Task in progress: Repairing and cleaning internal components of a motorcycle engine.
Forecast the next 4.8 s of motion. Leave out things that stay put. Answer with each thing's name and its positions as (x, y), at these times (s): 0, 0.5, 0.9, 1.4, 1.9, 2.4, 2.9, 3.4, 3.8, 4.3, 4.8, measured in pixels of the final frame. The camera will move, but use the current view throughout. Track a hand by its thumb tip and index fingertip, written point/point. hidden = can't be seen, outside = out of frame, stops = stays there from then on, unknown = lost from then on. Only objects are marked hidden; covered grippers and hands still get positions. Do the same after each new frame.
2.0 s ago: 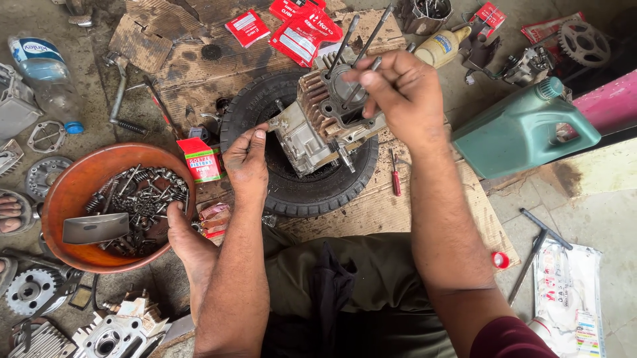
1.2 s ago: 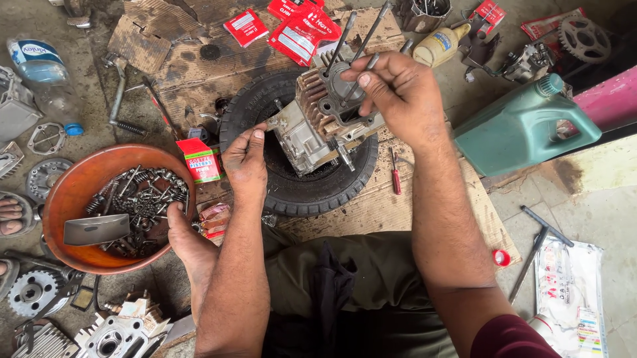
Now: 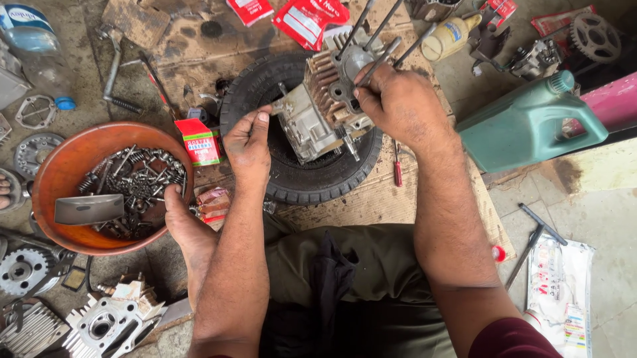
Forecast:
motorcycle engine block with finned cylinder: (328, 105) (325, 107) (325, 107) (325, 107) (326, 109) (326, 110) (324, 108) (324, 107) (342, 113) stops
left hand: (263, 115)/(268, 109) (263, 115)/(267, 110) (262, 115)/(266, 111) (262, 116)/(266, 111) (262, 118)/(266, 112) (262, 118)/(266, 112) (261, 118)/(266, 113) (261, 117)/(265, 111) (399, 59)/(405, 46) (407, 58)/(406, 54) (403, 57)/(403, 52)
right hand: (359, 94)/(364, 83) (354, 95)/(364, 84) (365, 102)/(366, 86) (358, 100)/(364, 91) (357, 104)/(361, 94) (357, 106)/(358, 94) (361, 103)/(374, 102) (359, 99)/(371, 96) (366, 110)/(375, 102) (362, 111)/(377, 106) (363, 111)/(377, 107)

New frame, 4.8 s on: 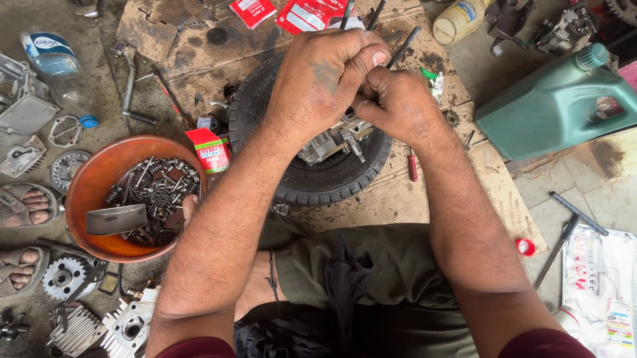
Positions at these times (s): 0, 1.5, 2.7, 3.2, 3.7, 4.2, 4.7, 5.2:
left hand: (381, 52)/(383, 46) (391, 49)/(391, 49) (345, 94)/(346, 80) (280, 136)/(282, 130) (266, 132)/(269, 127) stops
right hand: (357, 107)/(371, 102) (354, 98)/(364, 88) (382, 59)/(384, 49) (418, 20)/(418, 11) outside outside (373, 26)/(381, 3) (364, 38)/(366, 15)

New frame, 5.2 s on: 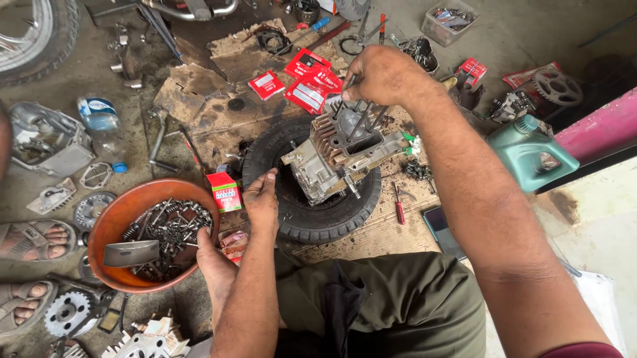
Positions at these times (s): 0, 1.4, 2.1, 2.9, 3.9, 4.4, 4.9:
small shiny metal tool: hidden (371, 198) (404, 139) (407, 146) stops
left hand: (270, 174)/(275, 171) (354, 164)/(345, 147) (327, 118)/(329, 111) (323, 115)/(325, 106) (319, 117)/(310, 100) (324, 92)/(327, 77) (343, 55)/(345, 35)
right hand: (345, 101)/(346, 87) (377, 179)/(367, 183) (392, 133)/(395, 124) (411, 133)/(406, 129) (414, 133)/(409, 130) (410, 133)/(405, 129) (408, 134)/(403, 130)

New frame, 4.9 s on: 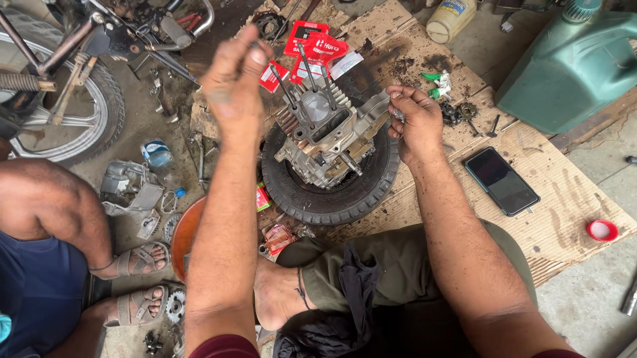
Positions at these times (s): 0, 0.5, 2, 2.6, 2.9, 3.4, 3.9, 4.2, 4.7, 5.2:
motorcycle engine block with finned cylinder: (326, 135) (325, 137) (327, 136) (310, 141) (306, 146) (308, 148) stops
small shiny metal tool: (396, 112) (395, 114) (396, 116) (326, 87) (331, 89) (336, 88) (333, 90) (334, 91) (335, 90) hidden
left hand: (262, 52)/(253, 32) (298, 42)/(301, 28) (280, 82)/(304, 82) (289, 78)/(309, 81) (284, 79)/(308, 81) (287, 85)/(313, 77) (283, 83)/(309, 81) (291, 82)/(310, 83) (292, 85)/(311, 78) (292, 82)/(314, 79)
right hand: (394, 96)/(389, 91) (394, 97)/(388, 92) (392, 97)/(388, 94) (322, 105)/(317, 86) (323, 104)/(321, 89) (326, 105)/(325, 90) (321, 105)/(322, 88) (326, 105)/(321, 90) (328, 106)/(330, 93) (326, 109)/(326, 96)

